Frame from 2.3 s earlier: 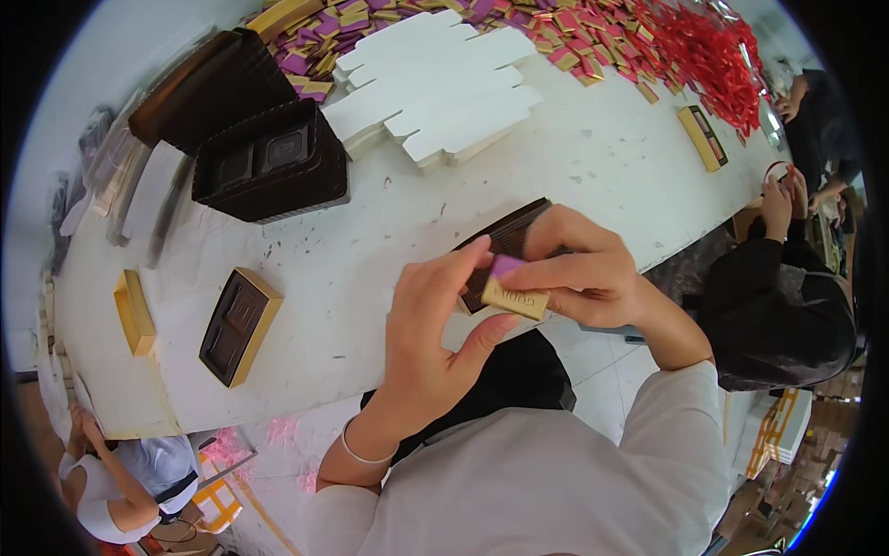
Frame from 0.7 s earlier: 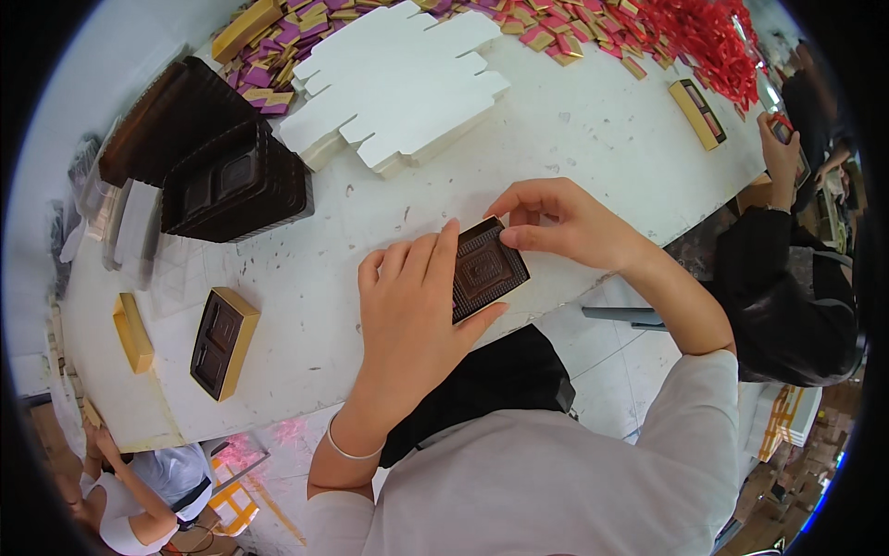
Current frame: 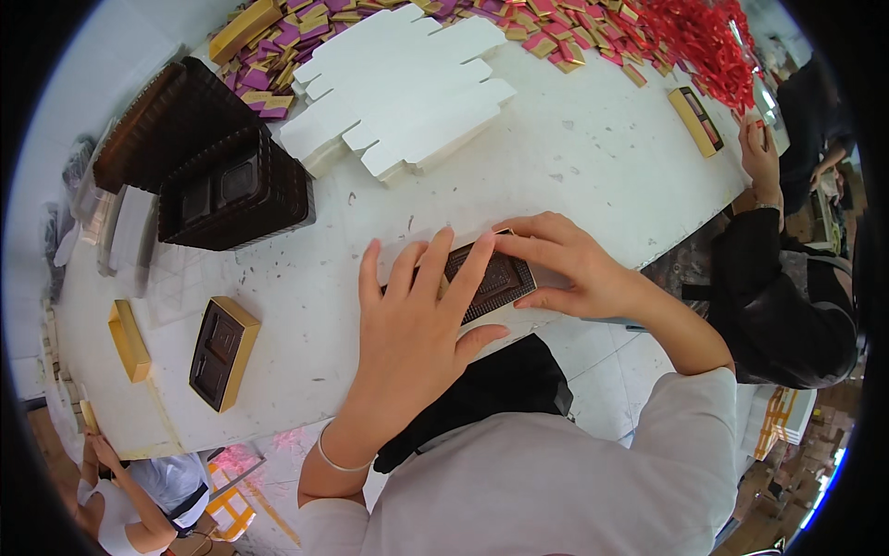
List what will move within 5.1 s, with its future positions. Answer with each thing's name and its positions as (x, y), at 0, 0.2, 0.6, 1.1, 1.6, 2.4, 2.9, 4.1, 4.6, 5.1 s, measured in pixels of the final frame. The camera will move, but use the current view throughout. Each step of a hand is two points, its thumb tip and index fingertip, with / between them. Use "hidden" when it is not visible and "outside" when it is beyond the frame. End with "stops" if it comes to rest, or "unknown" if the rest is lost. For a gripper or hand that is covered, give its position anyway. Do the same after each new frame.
gold box with brown tray: (472, 281) (460, 282) (465, 283) (448, 289) (444, 297) (635, 153) (619, 143) stops
gold box with brown tray: (222, 353) (222, 353) (222, 353) (222, 353) (222, 353) (222, 353) (396, 322) (419, 299) (468, 266) (465, 275)
purple and gold chocolate: hidden hidden hidden (427, 306) (429, 306) (623, 143) (611, 133) stops
pink and gold chocolate: hidden hidden hidden hidden (488, 292) (660, 162) (646, 148) stops
left hand: (495, 330)/(479, 238) (476, 327)/(472, 249) (490, 332)/(464, 240) (453, 335)/(419, 264) (460, 333)/(430, 260) (241, 390)/(157, 365) (393, 364)/(341, 293) (414, 351)/(368, 285) (463, 320)/(419, 266) (459, 320)/(414, 266)
right hand: (519, 314)/(491, 234) (509, 324)/(484, 240) (558, 68)/(563, 42) (559, 36)/(553, 22) (512, 307)/(494, 293) (647, 178)/(653, 153) (354, 199)/(322, 152) outside (457, 324)/(470, 269) (461, 298)/(456, 249)

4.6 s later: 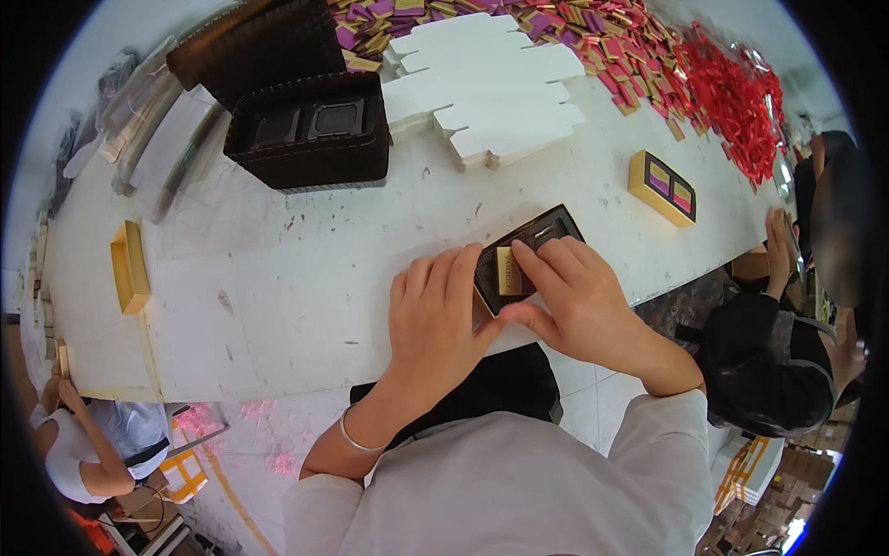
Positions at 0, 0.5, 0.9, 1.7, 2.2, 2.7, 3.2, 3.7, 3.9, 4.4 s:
gold box with brown tray: (525, 260) (521, 268) (520, 264) (531, 270) (532, 272) (584, 229) (655, 193) stops
open gold box: hidden hidden hidden (126, 332) (126, 332) (126, 332) (126, 332) (126, 332) (130, 335) (372, 302)
purple and gold chocolate: (510, 271) (506, 276) (494, 280) (506, 279) (509, 279) (562, 228) (607, 206) (651, 183) stops
pink and gold chocolate: hidden hidden hidden (590, 211) (550, 267) (606, 235) (642, 218) (677, 201) stops
left hand: (499, 312)/(477, 251) (495, 312)/(473, 250) (505, 319)/(481, 246) (500, 315)/(488, 275) (505, 310)/(493, 270) (524, 357)/(491, 277) unknown
right hand: (501, 313)/(525, 263) (513, 288)/(521, 242) (509, 277)/(504, 258) (596, 227)/(586, 196) (549, 313)/(548, 250) (586, 264)/(600, 218) (607, 195)/(624, 155) (481, 187)/(457, 152) (489, 201)/(463, 173) (437, 364)/(419, 334)

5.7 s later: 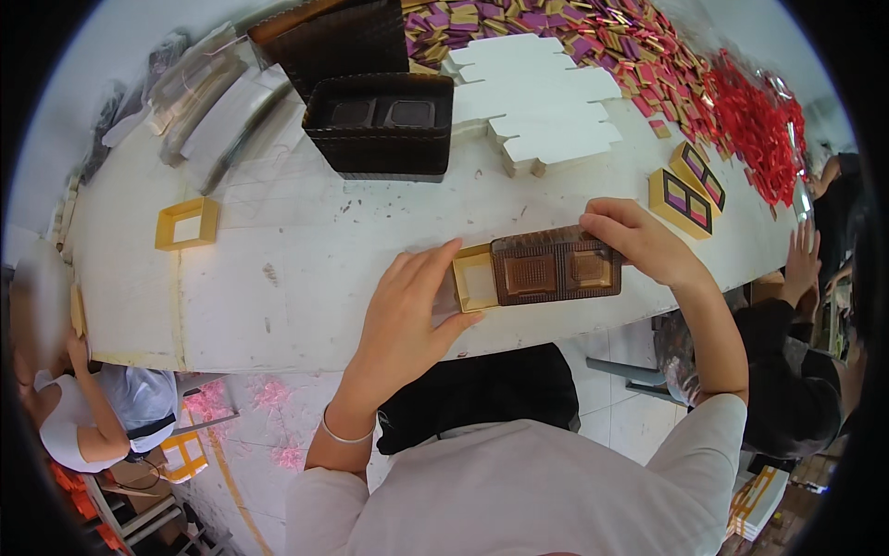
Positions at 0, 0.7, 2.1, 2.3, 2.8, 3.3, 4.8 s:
open gold box: (511, 272) (523, 278) (538, 275) (545, 270) (546, 268) (572, 254) (567, 261)
brown plastic tray: (556, 265) (526, 274) (543, 271) (550, 267) (551, 264) (575, 251) (569, 258)
purple and gold chocolate: hidden hidden hidden hidden (576, 49) (551, 262) (547, 266)
left hand: (474, 316)/(461, 240) (475, 319)/(474, 237) (509, 319)/(494, 241) (513, 317)/(497, 241) (511, 319)/(493, 239) (539, 305)/(529, 228) (541, 302)/(533, 236)
right hand: (576, 214)/(589, 242) (583, 304)/(559, 270) (621, 150)/(622, 114) (573, 59)/(574, 50) (575, 61)/(587, 58) (540, 292)/(553, 266) (608, 285)/(593, 272)

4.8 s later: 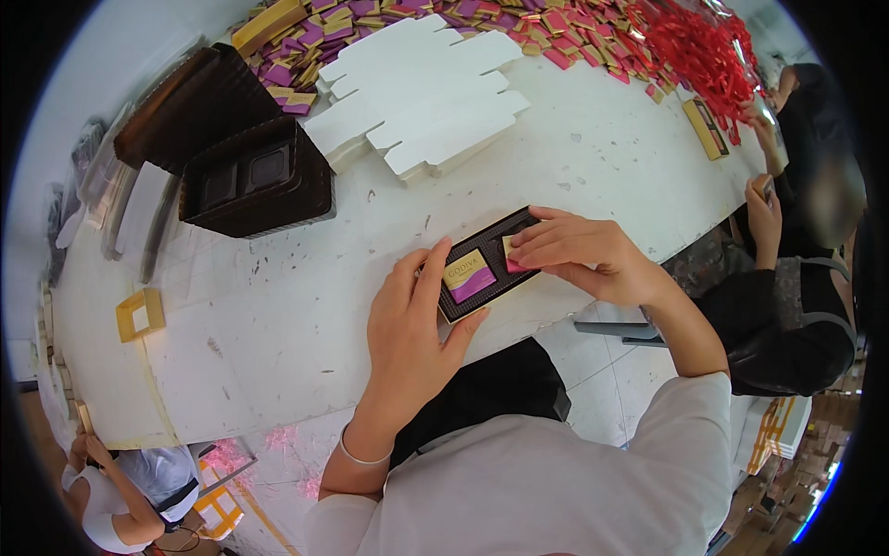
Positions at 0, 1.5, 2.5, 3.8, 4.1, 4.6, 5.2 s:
open gold box: (490, 264) (643, 138) stops
open gold box: (139, 314) (139, 314) (139, 314) (480, 291) (470, 290) (460, 299) (457, 302)
brown plastic tray: (490, 261) (647, 133) stops
brown plastic tray: hidden (246, 178) (531, 270) (462, 308) (454, 305) stops
purple and gold chocolate: (468, 275) (631, 125) stops
pink and gold chocolate: (520, 252) (660, 141) stops
left hand: (477, 311)/(446, 245) (185, 327)/(152, 304) (438, 377)/(396, 312) (446, 351)/(407, 256) (432, 352)/(414, 275) (430, 352)/(412, 278) (434, 357)/(408, 286)
right hand: (548, 276)/(523, 270) (332, 187)/(308, 159) (566, 223)/(571, 222) (544, 316)/(484, 287) (552, 313)/(500, 290) (530, 324)/(497, 290) (508, 308)/(481, 292)

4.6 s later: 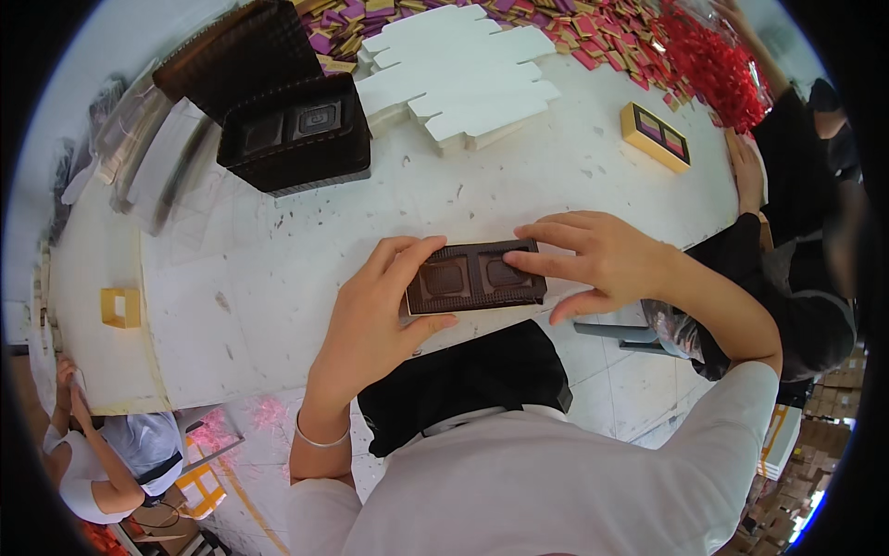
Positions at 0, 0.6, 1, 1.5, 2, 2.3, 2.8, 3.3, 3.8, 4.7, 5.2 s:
open gold box: (474, 279) (473, 279) (491, 253) (494, 253) (508, 238) (504, 239) (498, 238) (517, 236) stops
brown plastic tray: (475, 277) (473, 278) (496, 248) (497, 249) (510, 242) stops
purple and gold chocolate: hidden hidden hidden hidden (532, 218) (475, 260) (464, 257) (497, 238) (508, 226) (500, 239) (503, 242)
left hand: (450, 320)/(440, 242) (453, 325)/(435, 250) (482, 303)/(444, 219) (471, 304)/(440, 225) (501, 301)/(468, 219) (496, 299)/(468, 220) (494, 298)/(472, 224) (490, 299)/(471, 234) (483, 297)/(459, 230) stops
right hand: (550, 298)/(521, 262) (528, 282)/(504, 264) (591, 103)/(590, 87) (522, 32)/(525, 18) (565, 266)/(547, 225) (505, 305)/(496, 259) (485, 295)/(490, 272) (531, 218)/(531, 212) (554, 42)/(556, 40) (537, 229)/(532, 221) (532, 252)/(529, 236)

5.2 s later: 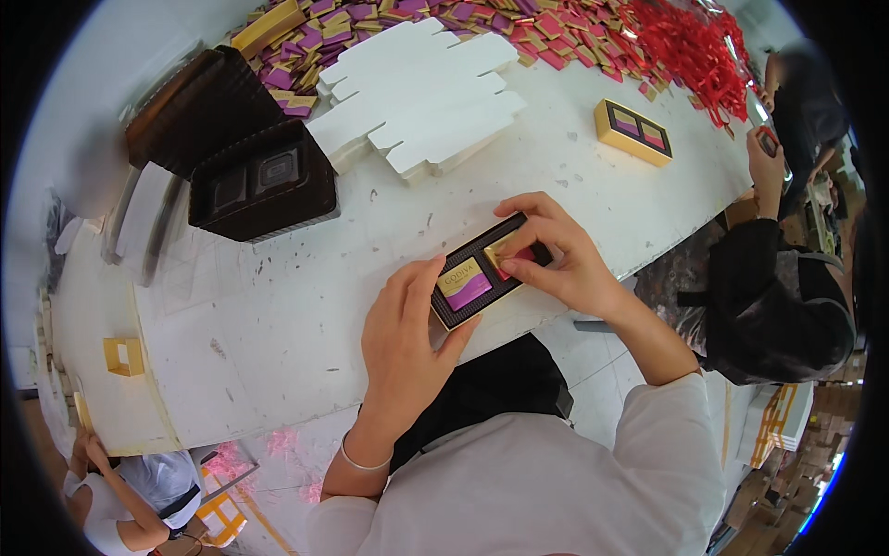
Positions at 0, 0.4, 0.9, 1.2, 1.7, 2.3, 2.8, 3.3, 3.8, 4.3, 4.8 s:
open gold box: (485, 270) (485, 274) (626, 131) (625, 155) stops
open gold box: (124, 356) (124, 356) (124, 356) (124, 356) (295, 357) (416, 299) (464, 294) (461, 289) (438, 268) (443, 273) (453, 286)
brown plastic tray: (485, 268) (486, 270) (635, 123) stops
brown plastic tray: hidden (251, 180) (251, 180) (251, 180) (255, 179) (243, 134) (509, 239) (507, 343) (492, 358) (492, 362) (441, 288)
purple and gold chocolate: (464, 284) (463, 285) (525, 222) (566, 181) (626, 117) (626, 117) hidden hidden hidden hidden hidden
pink and gold chocolate: (506, 256) (510, 256) (564, 217) (598, 193) (652, 152) (652, 152) hidden hidden hidden hidden hidden
left hand: (467, 316)/(439, 259) (470, 315)/(442, 258) (479, 333)/(460, 302) (155, 346)/(121, 343) (371, 369)/(339, 370) (414, 366)/(340, 283) (440, 333)/(403, 268) (440, 338)/(420, 280) (465, 355)/(413, 296) (492, 394)/(482, 348) (438, 330)/(392, 251)
right hand: (510, 272)/(505, 256) (523, 297)/(499, 253) (649, 141)/(653, 111) (507, 163)/(481, 131) (311, 180)/(324, 174) (366, 89)/(392, 106) (535, 172)/(535, 205) (521, 318)/(496, 203) (484, 279)/(478, 220) (527, 386)/(497, 337) (481, 299)/(428, 271)

